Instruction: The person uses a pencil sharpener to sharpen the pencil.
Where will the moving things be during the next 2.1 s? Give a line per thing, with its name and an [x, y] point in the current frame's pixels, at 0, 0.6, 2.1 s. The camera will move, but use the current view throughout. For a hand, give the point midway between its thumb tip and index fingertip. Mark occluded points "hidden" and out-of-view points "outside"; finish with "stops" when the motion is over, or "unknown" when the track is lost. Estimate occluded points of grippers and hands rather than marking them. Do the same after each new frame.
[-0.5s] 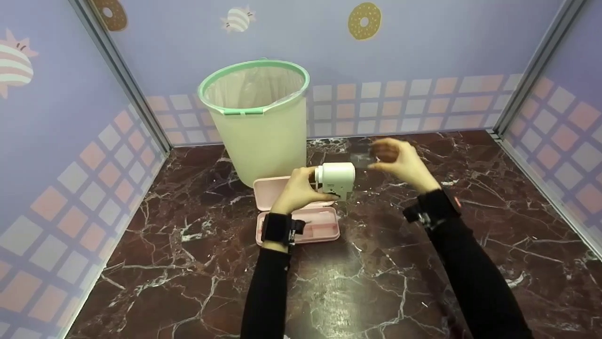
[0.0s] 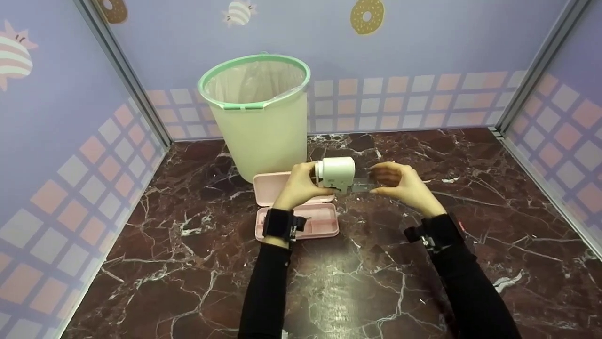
white pencil sharpener: [337, 175] [345, 177] [369, 199]
left hand: [332, 178] [339, 182] [310, 170]
right hand: [368, 177] [359, 180] [369, 195]

